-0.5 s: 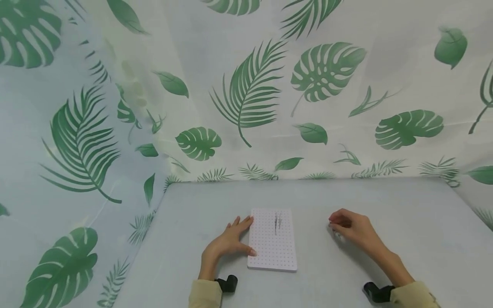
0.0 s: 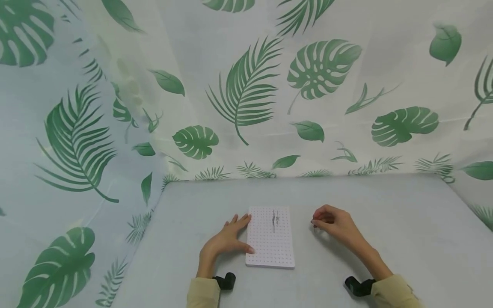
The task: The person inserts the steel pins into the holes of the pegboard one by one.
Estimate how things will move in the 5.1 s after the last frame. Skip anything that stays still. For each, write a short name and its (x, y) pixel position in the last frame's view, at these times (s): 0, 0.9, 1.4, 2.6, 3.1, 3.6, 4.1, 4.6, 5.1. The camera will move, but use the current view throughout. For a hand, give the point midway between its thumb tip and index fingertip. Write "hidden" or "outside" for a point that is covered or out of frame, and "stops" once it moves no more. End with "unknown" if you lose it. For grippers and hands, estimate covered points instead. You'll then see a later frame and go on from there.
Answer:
thin steel pin: (313, 222) (290, 220) (281, 222) stops
right hand: (321, 220) (299, 218) (290, 220) (289, 225) (305, 226) (322, 227) (339, 225) stops

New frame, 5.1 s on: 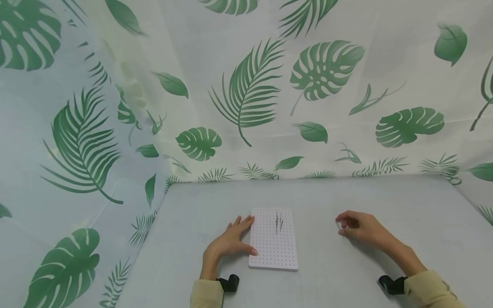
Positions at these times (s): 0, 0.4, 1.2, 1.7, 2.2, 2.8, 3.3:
thin steel pin: (339, 228) (342, 232) (334, 227) (322, 225) (311, 224) (295, 222) (285, 224)
right hand: (345, 227) (348, 226) (342, 224) (331, 222) (319, 221) (305, 219) (295, 223)

